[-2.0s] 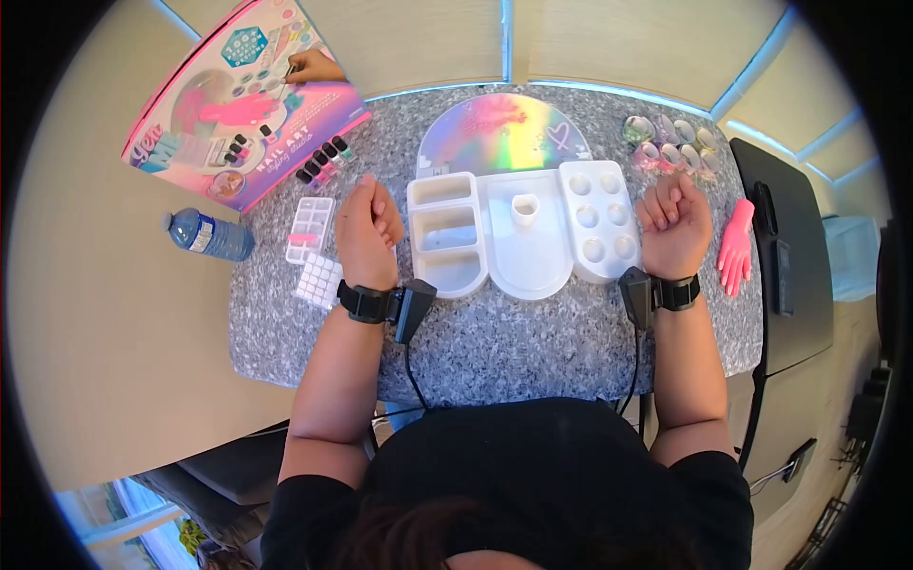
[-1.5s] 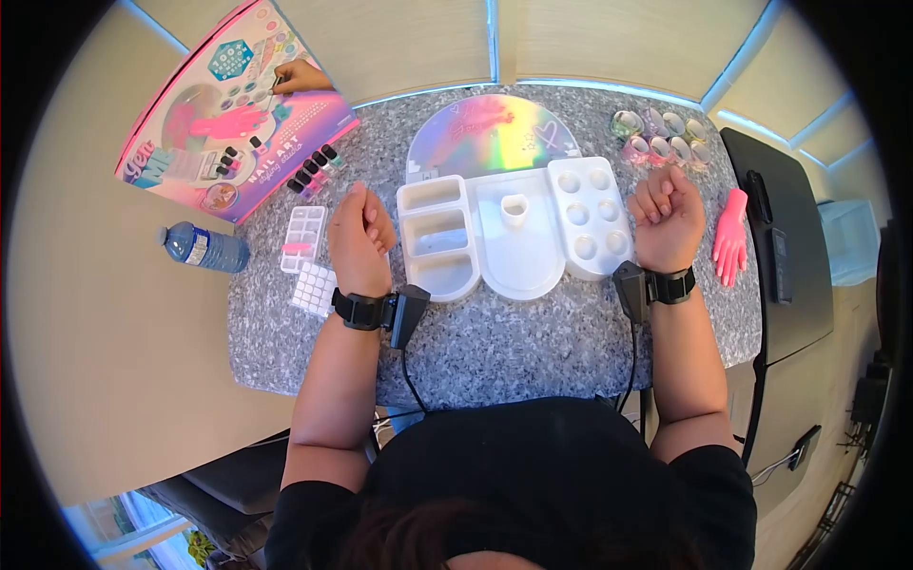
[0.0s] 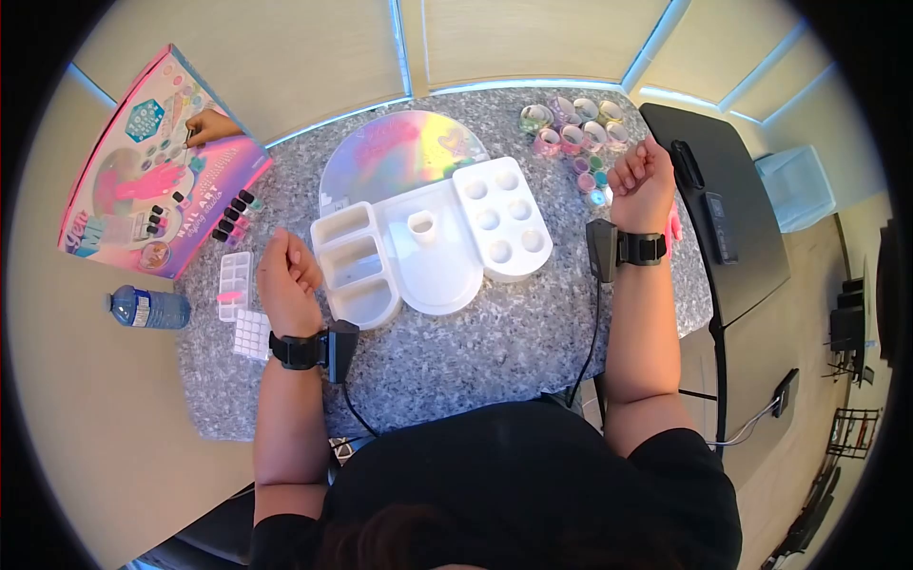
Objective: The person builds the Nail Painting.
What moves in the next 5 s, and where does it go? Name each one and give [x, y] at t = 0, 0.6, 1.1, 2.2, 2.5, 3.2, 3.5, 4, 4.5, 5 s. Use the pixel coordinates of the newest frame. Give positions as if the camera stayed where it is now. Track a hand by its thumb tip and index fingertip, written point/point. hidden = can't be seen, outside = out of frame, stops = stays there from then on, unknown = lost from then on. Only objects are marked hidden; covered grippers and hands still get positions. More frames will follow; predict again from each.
purple glitter pot: [581, 164] [581, 167] [482, 197] stops
green glitter pot: [595, 162] [595, 162] hidden [596, 165] [531, 169] [518, 187] stops
pink glitter pot: [586, 182] [586, 182] [586, 182] [586, 182] [586, 182] [586, 182] [567, 166] [497, 225] stops
blue glitter pot: [601, 178] [601, 178] [601, 178] [601, 178] [601, 178] [601, 178] [601, 178] [601, 178] [601, 178] [529, 214]
left hand: [273, 223]/[289, 258] [273, 222]/[287, 253] [285, 224]/[305, 219] [277, 227]/[306, 213] [276, 227]/[304, 212] stops
right hand: [650, 132]/[645, 156] [575, 172]/[587, 161] [489, 200]/[491, 183] [595, 166]/[608, 154] [540, 176]/[527, 153] [581, 179]/[589, 158] [564, 176]/[565, 156] [502, 233]/[491, 215] [600, 163]/[612, 153] [534, 221]/[532, 197]

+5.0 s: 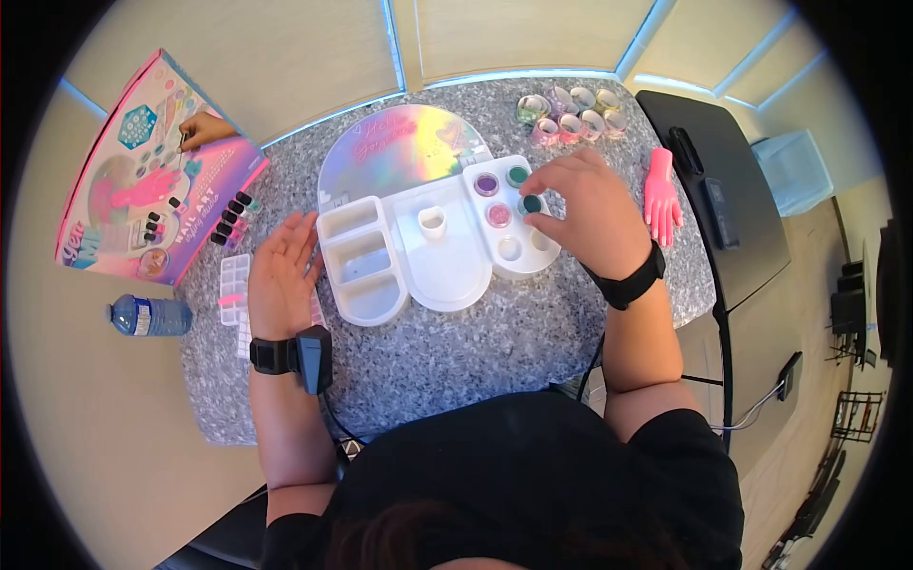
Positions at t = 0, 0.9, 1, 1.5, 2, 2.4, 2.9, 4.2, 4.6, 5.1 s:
silver glitter pot: [597, 192] [596, 196] [576, 204] [510, 249] [497, 242] stops
white glitter pot: [612, 189] [612, 189] [612, 189] [612, 189] [612, 189] [610, 193] [543, 242] [527, 226] stops
purple nail polish bottle: [222, 241] [222, 241] [222, 241] [222, 241] [222, 241] [222, 241] [222, 241] [222, 241] [221, 238] [315, 286]
left hand: [271, 226]/[297, 210] [269, 226]/[296, 208] [268, 224]/[295, 208] [267, 225]/[293, 206] [268, 226]/[294, 208] [266, 226]/[292, 207] [269, 225]/[294, 208] [181, 235]/[185, 231] [224, 239]/[214, 237] [314, 290]/[303, 274]
right hand: [537, 211]/[534, 187] [602, 201]/[593, 180] [584, 211]/[577, 190] [521, 258]/[515, 243] [522, 257]/[521, 247] [612, 197]/[614, 180] [554, 253]/[553, 228] [572, 141]/[555, 140] [589, 141]/[568, 135] [555, 162]/[515, 151]

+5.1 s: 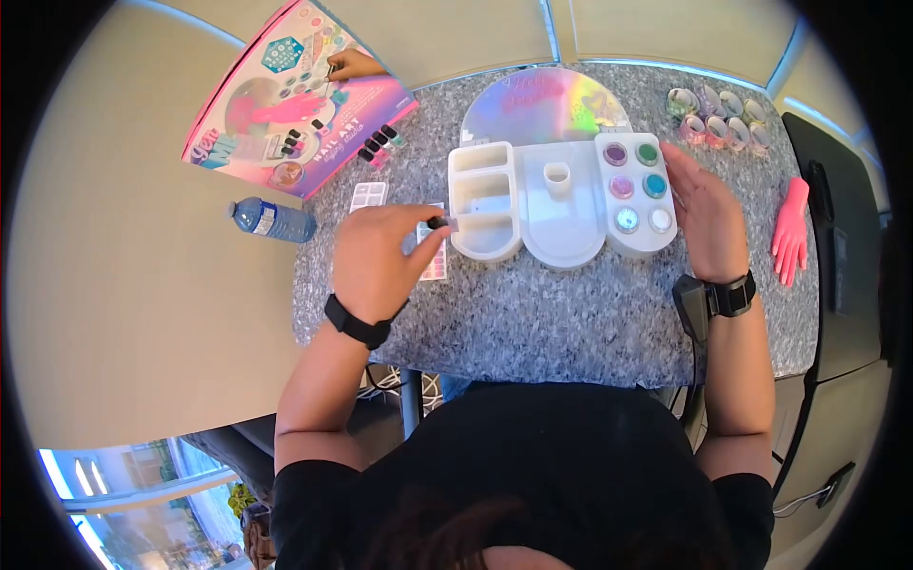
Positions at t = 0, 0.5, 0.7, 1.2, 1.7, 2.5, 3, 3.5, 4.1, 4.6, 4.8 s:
pink nail polish bottle: [371, 157] [371, 157] [371, 157] [386, 156] [473, 225] stops
magenta nail polish bottle: [377, 150] [377, 150] [377, 150] [377, 150] [377, 150] [361, 151] [487, 226] [482, 234] stops
pale pink nail polish bottle: [384, 142] [384, 142] [384, 142] [384, 142] [384, 142] [384, 142] [384, 142] [384, 142] [365, 138] [493, 224] [494, 219]
left hand: [442, 225]/[435, 209] [462, 226]/[451, 198] [386, 163]/[360, 148] [381, 150]/[379, 149] [473, 231]/[469, 215] [355, 144]/[347, 143] [485, 231]/[485, 219] [458, 176]/[432, 146] [375, 138]/[365, 133] [491, 229]/[490, 213] [494, 222]/[487, 207]
right hand: [696, 161]/[660, 141] [690, 162]/[656, 146] [685, 162]/[655, 148] [681, 166]/[655, 151] [672, 167]/[651, 154] [672, 167]/[650, 158] stops

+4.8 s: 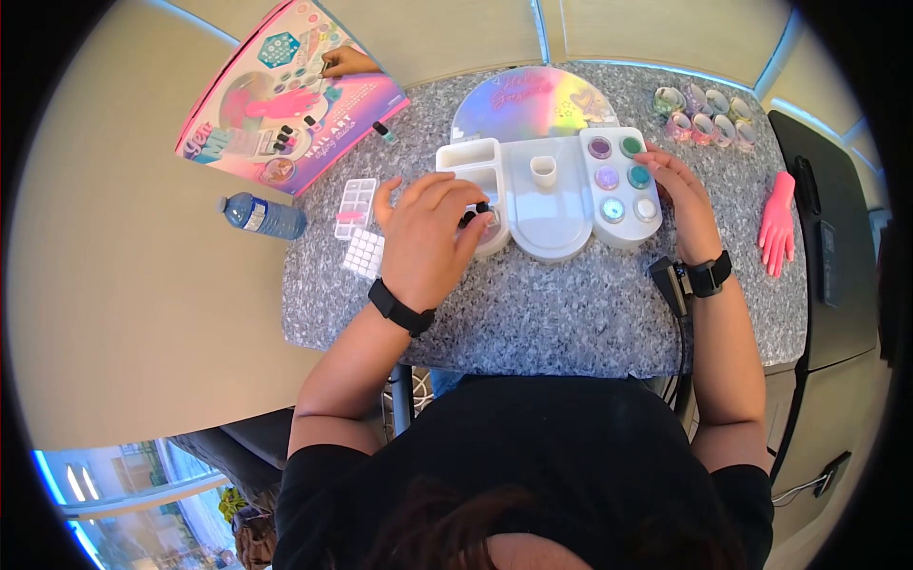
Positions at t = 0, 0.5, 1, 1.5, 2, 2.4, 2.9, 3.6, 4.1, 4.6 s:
teal nail polish bottle: [385, 133] [385, 133] [385, 133] [385, 133] [385, 133] [385, 133] [377, 131] [466, 239] [466, 228] [471, 204]
purple nail foil roll: [695, 98] [695, 98] [695, 98] [695, 98] [695, 98] [695, 98] [695, 98] [695, 98] [695, 98] [669, 147]
left hand: [485, 214]/[478, 199] [481, 232]/[471, 213] [468, 234]/[475, 220] [475, 227]/[468, 202] [478, 231]/[472, 196] [480, 214]/[477, 182] [383, 133]/[373, 130] [460, 247]/[465, 229] [463, 236]/[454, 206] [564, 287]/[559, 263]
right hand: [654, 159]/[634, 156] [653, 160]/[634, 156] [652, 159]/[634, 156] [653, 159]/[635, 156] [653, 162]/[634, 153] [653, 161]/[634, 153] [651, 160]/[635, 156] [647, 164]/[632, 160] [690, 128]/[681, 117] [667, 104]/[673, 101]

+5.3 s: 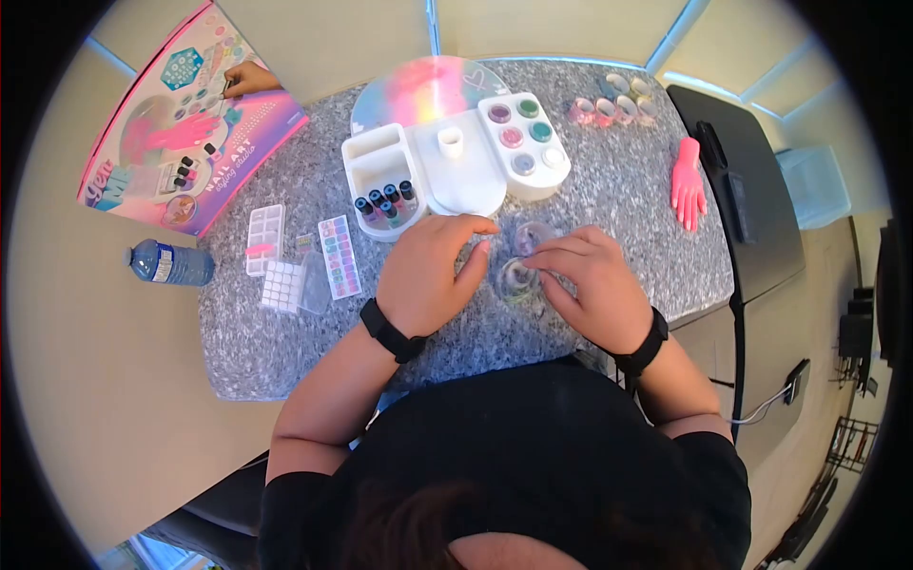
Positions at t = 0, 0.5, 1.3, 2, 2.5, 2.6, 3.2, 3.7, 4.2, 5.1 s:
green nail foil roll: [516, 276] [519, 291] [513, 316] [504, 291] [497, 274] stops
purple nail foil roll: [532, 238] [540, 255] [529, 256] [512, 298] [519, 276] [516, 276] [496, 285] [498, 282] [494, 285] [497, 295]
left hand: [487, 249]/[490, 232] [514, 289]/[515, 260] [507, 303]/[524, 230] [495, 290]/[516, 245] [489, 264]/[485, 229] [499, 266]/[490, 228] [470, 283]/[466, 265] [467, 282]/[474, 254] [466, 284]/[471, 260] [497, 309]/[494, 255]
right hand: [551, 275]/[536, 263] [548, 277]/[544, 265] [547, 279]/[540, 271] [535, 318]/[532, 314] [545, 300]/[534, 289] [541, 302]/[529, 292] [526, 302]/[522, 293] [522, 310]/[521, 303] [522, 300]/[518, 294] [520, 304]/[519, 294]

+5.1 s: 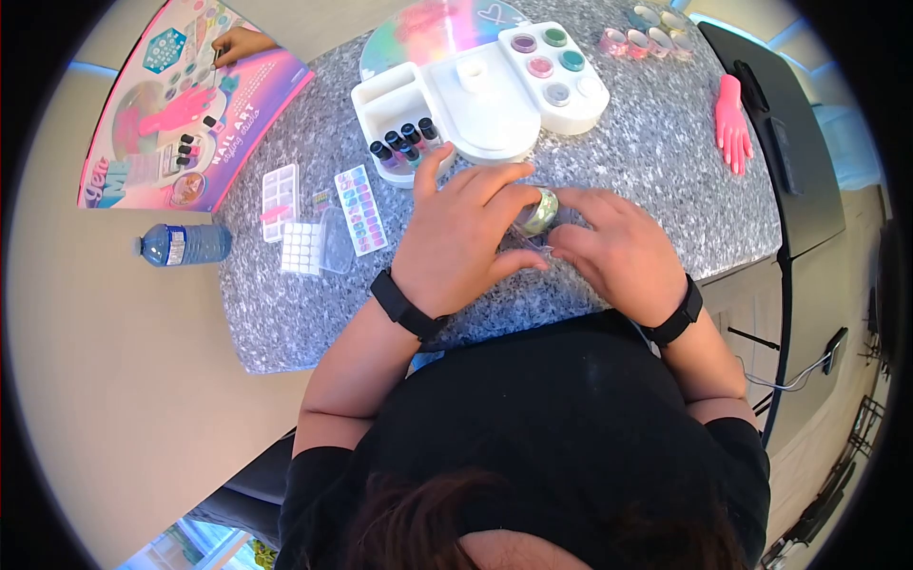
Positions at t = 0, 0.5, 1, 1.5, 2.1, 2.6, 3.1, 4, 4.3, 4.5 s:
green nail foil roll: [536, 211] [528, 222] [525, 223] [535, 184] [531, 184] [545, 216] [553, 233] [560, 250] stops
purple nail foil roll: [539, 239] [539, 231] [540, 227] [582, 247] stops
blue nail foil roll: [645, 16] [645, 16] [645, 16] [645, 16] [645, 16] [642, 16] [608, 20] [584, 207] [572, 208] [566, 202]
gold nail foil roll: [672, 21] [672, 21] [672, 21] [672, 21] hidden hidden [618, 8] [627, 162] stops
left hand: [539, 256]/[533, 194] [532, 248]/[527, 212] [519, 234]/[507, 197] [532, 231]/[514, 184] [527, 211]/[514, 176] [537, 246]/[534, 225] [540, 254]/[538, 233] [536, 269]/[547, 238] stops
right hand: [565, 249]/[564, 238] [561, 249]/[561, 238] [564, 242]/[552, 206] [617, 150]/[612, 103] [650, 17]/[655, 18] [653, 17]/[651, 21] [648, 40]/[623, 33] [608, 227]/[613, 216] [595, 223]/[596, 209] [588, 217]/[589, 202]

